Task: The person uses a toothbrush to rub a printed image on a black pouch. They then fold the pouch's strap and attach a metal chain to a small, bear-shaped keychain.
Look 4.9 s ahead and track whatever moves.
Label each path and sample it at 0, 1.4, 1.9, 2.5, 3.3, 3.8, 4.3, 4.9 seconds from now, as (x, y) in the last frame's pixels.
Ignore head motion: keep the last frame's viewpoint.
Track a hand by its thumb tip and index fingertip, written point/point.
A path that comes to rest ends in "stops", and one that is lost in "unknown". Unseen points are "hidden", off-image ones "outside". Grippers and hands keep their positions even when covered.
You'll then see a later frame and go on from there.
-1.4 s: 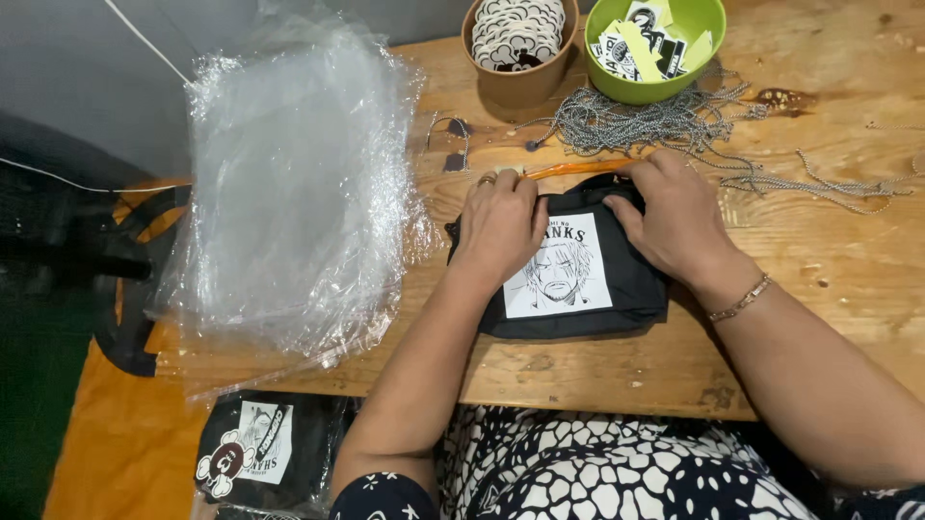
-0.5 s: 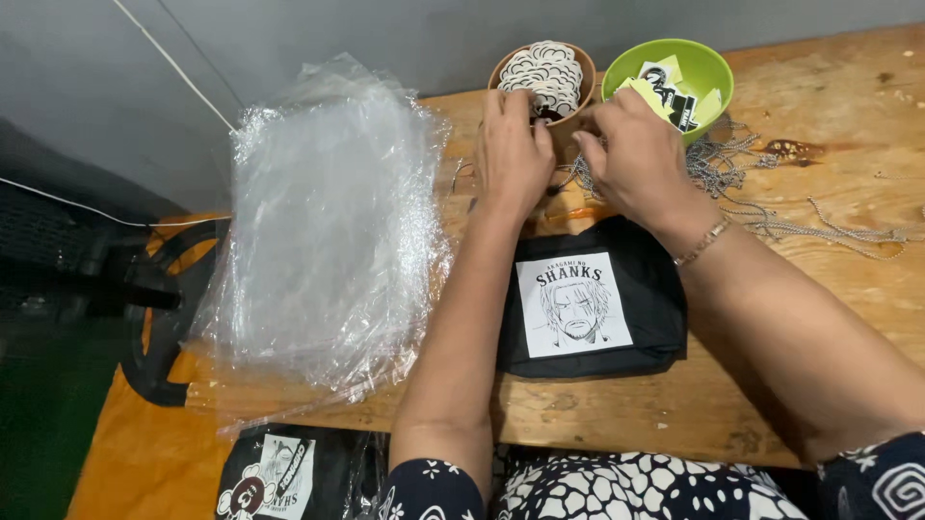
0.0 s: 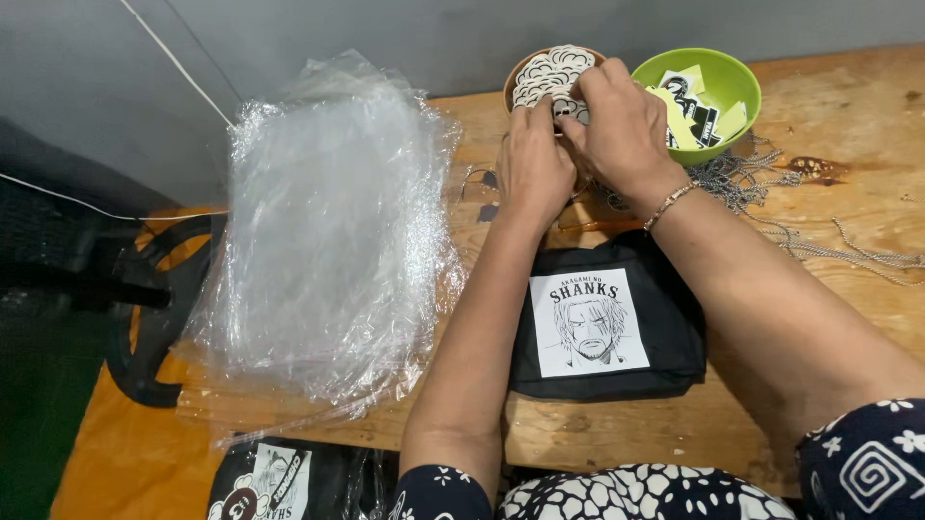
brown and white skull-and-crossbones keychain tag: (568, 113) (603, 263) (596, 284) (600, 289) (599, 289) (599, 288) (600, 273) (599, 260)
silver ball chain: hidden hidden hidden hidden (686, 198) (651, 240) (645, 238) (663, 245)
left hand: (552, 140)/(548, 97) (627, 252)/(612, 233) (608, 271)/(616, 247) (612, 269)/(617, 255) (613, 261)/(612, 259) (614, 262)/(618, 254) (610, 246)/(610, 234) (609, 234)/(605, 225)
right hand: (565, 121)/(581, 95) (618, 238)/(617, 236) (647, 210)/(646, 195) (638, 204)/(642, 203) (664, 169)/(672, 177) (644, 234)/(639, 234) (640, 228)/(633, 231) (672, 219)/(674, 224)

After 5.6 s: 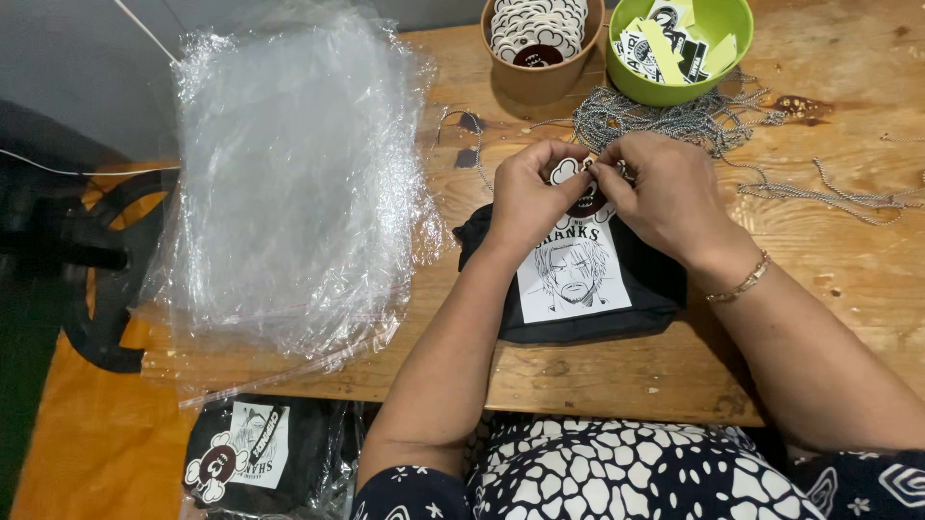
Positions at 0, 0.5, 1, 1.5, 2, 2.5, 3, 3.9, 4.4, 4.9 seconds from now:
brown and white skull-and-crossbones keychain tag: (582, 192) (583, 187) (594, 191) (595, 200) (596, 206) (606, 206) (605, 197) stops
left hand: (590, 178)/(587, 151) (588, 174)/(588, 148) (590, 178)/(589, 139) (583, 157)/(589, 162) (586, 166)/(588, 169) (581, 164)/(589, 165) (584, 172)/(588, 164) (585, 180)/(596, 182) (577, 173)/(583, 173) (573, 167)/(579, 160)

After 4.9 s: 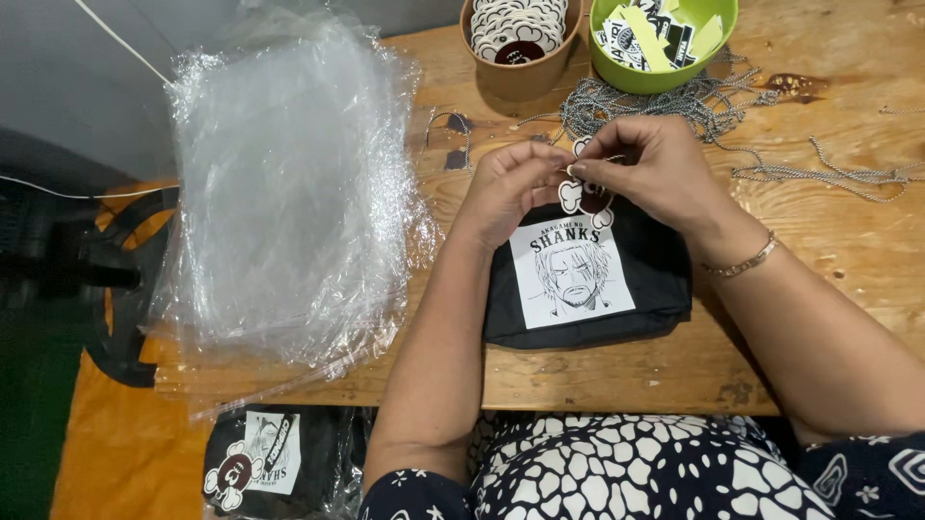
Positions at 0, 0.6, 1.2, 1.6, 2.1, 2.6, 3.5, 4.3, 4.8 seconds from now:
brown and white skull-and-crossbones keychain tag: (590, 192) (588, 189) (584, 192) (580, 193) (580, 194) (581, 192) (589, 198) (586, 207) (583, 210)
silver ball chain: (574, 165) (580, 157) (579, 162) (578, 163) (579, 161) (578, 160) (632, 208) (644, 208) (643, 209)
left hand: (557, 162)/(564, 154) (579, 188)/(573, 148) (577, 174)/(573, 142) (580, 174)/(573, 140) (576, 173)/(572, 145) (580, 170)/(576, 144) (565, 157)/(570, 139) (575, 175)/(574, 138) (566, 177)/(566, 141)
right hand: (570, 176)/(575, 161) (588, 164)/(588, 155) (591, 159)/(585, 147) (588, 165)/(580, 155) (590, 161)/(582, 151) (587, 161)/(578, 152) (587, 169)/(583, 156) (582, 180)/(582, 162) (577, 182)/(577, 166)

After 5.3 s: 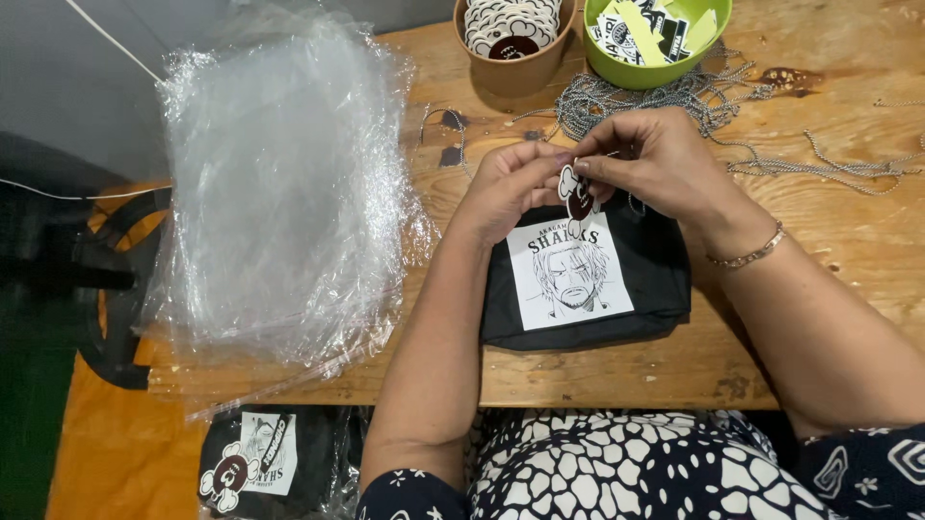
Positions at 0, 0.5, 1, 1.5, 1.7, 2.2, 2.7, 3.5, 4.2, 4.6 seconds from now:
silver ball chain: (636, 202) (634, 204) (633, 206) (633, 206) (634, 207) (571, 153) stops

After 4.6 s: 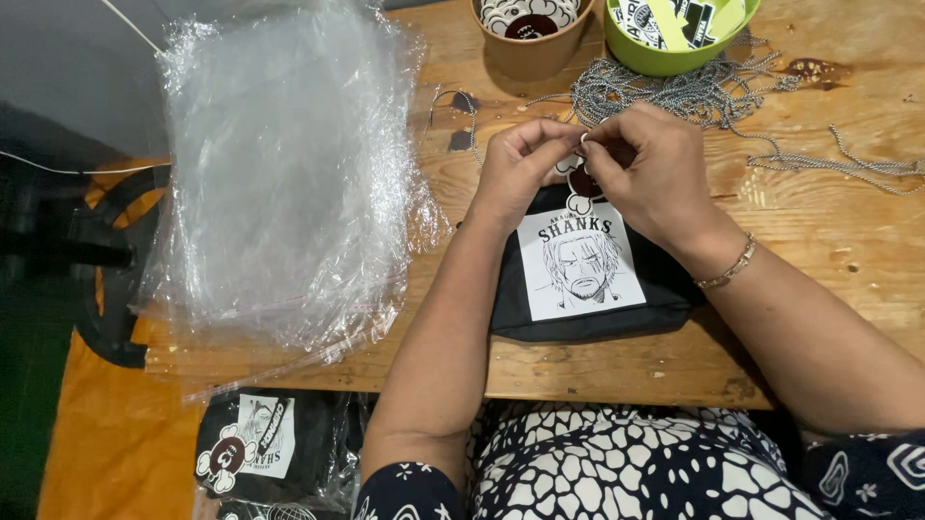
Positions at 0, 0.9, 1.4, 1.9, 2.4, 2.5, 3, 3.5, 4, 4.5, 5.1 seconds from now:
brown and white skull-and-crossbones keychain tag: (584, 178) (588, 172) (586, 170) (593, 168) (596, 165) (596, 166) (603, 180) (596, 174) (583, 171) (589, 178) (592, 180)
silver ball chain: (584, 139) (580, 139) (580, 142) (585, 139) (601, 143) (601, 143) (603, 140) (600, 137) (596, 140) stops
left hand: (577, 141)/(583, 126) (570, 145)/(573, 133) (571, 144)/(572, 131) (580, 144)/(577, 130) (574, 143)/(577, 131) (572, 141)/(577, 129) (579, 150)/(585, 139) (589, 151)/(588, 148) (580, 138)/(576, 145) (590, 156)/(585, 149) (591, 162)/(585, 155)
right hand: (589, 145)/(588, 140) (577, 141)/(586, 140) (581, 149)/(579, 142) (582, 140)/(593, 143) (599, 139)/(609, 148) (599, 141)/(606, 149) (601, 136)/(612, 144) (600, 130)/(611, 147) (598, 134)/(608, 149) (604, 142)/(610, 144) (600, 142)/(614, 142)

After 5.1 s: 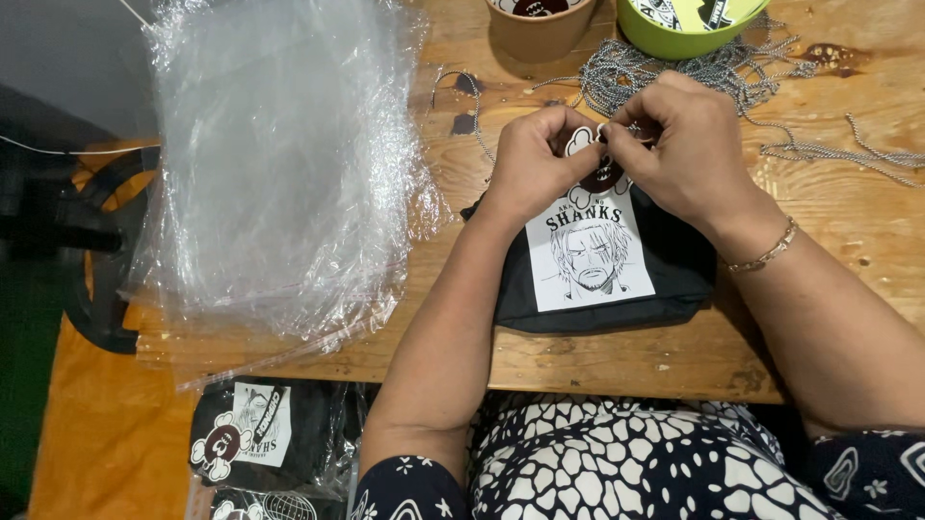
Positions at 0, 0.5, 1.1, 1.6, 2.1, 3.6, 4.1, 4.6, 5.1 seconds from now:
brown and white skull-and-crossbones keychain tag: (601, 168) (604, 168) (608, 165) (605, 165) (607, 168) (605, 181) (593, 180) (587, 188) (617, 196)
left hand: (600, 149)/(595, 142) (601, 147)/(598, 139) (604, 140)/(607, 128) (600, 138)/(605, 132) (586, 127)/(605, 115) (597, 144)/(593, 146) (561, 105)/(560, 114) (559, 101)/(565, 109) (597, 114)/(600, 116)
right hand: (611, 128)/(625, 128) (615, 127)/(619, 128) (612, 127)/(620, 125) (605, 133)/(616, 131) (609, 128)/(608, 131) (602, 143)/(600, 142) (611, 196)/(607, 186) (620, 108)/(605, 97) (600, 144)/(606, 131)

